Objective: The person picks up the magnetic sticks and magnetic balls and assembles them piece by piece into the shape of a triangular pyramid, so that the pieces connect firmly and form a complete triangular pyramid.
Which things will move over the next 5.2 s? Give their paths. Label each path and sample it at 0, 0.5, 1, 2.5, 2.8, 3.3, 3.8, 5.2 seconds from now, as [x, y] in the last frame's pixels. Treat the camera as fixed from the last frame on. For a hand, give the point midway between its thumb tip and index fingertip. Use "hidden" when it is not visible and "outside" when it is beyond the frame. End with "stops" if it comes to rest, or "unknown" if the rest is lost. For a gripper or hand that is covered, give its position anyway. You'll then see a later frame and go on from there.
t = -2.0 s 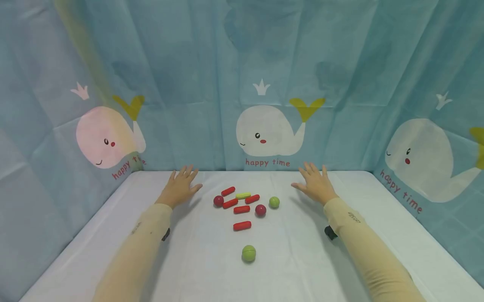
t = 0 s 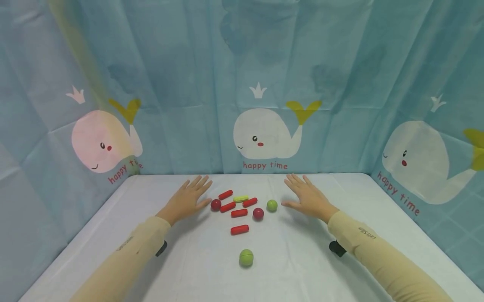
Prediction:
left hand: [205, 193] [209, 198] [214, 204] [227, 222] [231, 223] [233, 228] [232, 229] [233, 232]

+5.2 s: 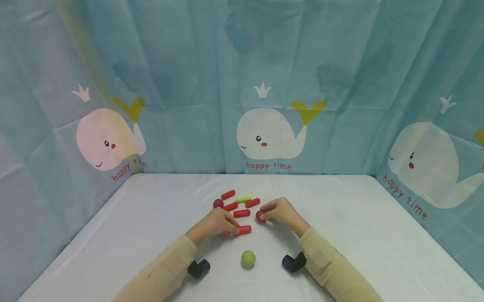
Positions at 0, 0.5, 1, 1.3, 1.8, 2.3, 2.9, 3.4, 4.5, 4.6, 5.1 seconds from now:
red magnetic stick: [243, 230] [245, 224] [246, 220] [245, 217] [247, 218] stops
red magnetic ball: [219, 204] [219, 204] [219, 204] [219, 204] [219, 204] [219, 204] [219, 204] [219, 204] [215, 206] [214, 208] [217, 215]
left hand: [235, 232] [238, 224] [240, 219] [239, 217] [239, 217] [239, 217] [233, 209] [212, 194] [212, 204] [210, 207] [215, 214]

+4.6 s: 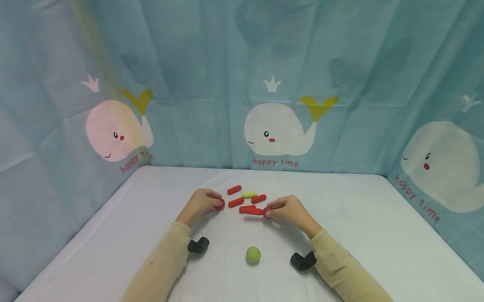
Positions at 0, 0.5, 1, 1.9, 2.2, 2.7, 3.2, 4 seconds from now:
red magnetic stick: [255, 212] [255, 212] [255, 213] [253, 214] [253, 215] [253, 216] [254, 218] [256, 222]
red magnetic ball: [268, 212] [269, 212] [269, 213] [267, 214] [267, 214] [267, 217] [269, 218] [271, 225]
red magnetic ball: [219, 204] [223, 210] [226, 213] [236, 215] [238, 214] [238, 215] [239, 217] [242, 219]
left hand: [216, 202] [220, 210] [224, 215] [232, 214] [233, 215] [234, 215] [236, 216] [239, 219]
right hand: [262, 213] [263, 213] [262, 213] [261, 215] [260, 215] [260, 217] [261, 219] [261, 224]

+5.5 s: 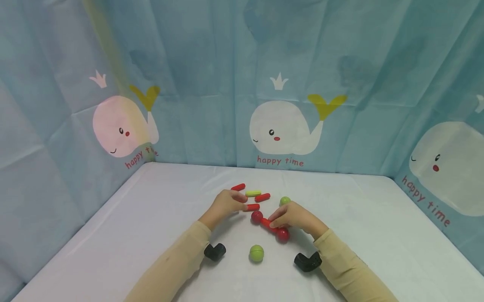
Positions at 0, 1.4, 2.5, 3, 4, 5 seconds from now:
red magnetic stick: [252, 207] [239, 218] [246, 220] [246, 220] stops
left hand: [243, 205] [232, 220] [238, 224] [240, 224] [242, 219] [241, 220]

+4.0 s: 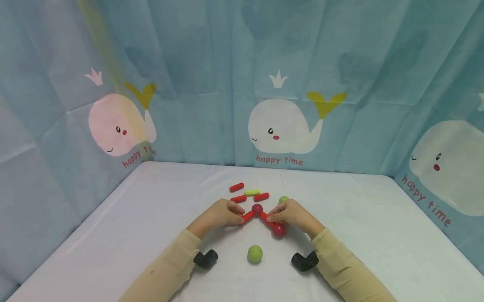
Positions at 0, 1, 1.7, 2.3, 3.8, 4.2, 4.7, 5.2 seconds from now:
green magnetic ball: [255, 253] [255, 253] [255, 253] [255, 253] [229, 231] [232, 227] stops
left hand: [240, 219] [240, 220] [240, 221] [246, 223] [228, 234] [231, 229] stops
right hand: [264, 221] [263, 220] [254, 209] [253, 210] [253, 209] [253, 209] [256, 210] [273, 229]

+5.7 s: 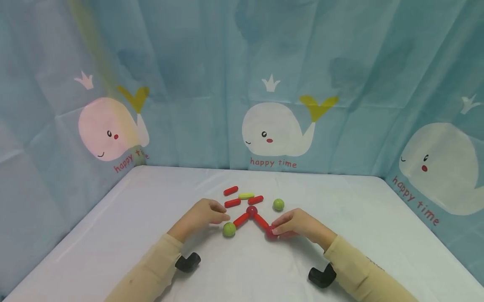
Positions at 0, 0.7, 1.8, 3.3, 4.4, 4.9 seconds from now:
red magnetic stick: [233, 203] [233, 203] [238, 217] [256, 235] stops
left hand: [223, 219] [222, 204] [225, 219] [247, 240] [230, 231] [233, 232]

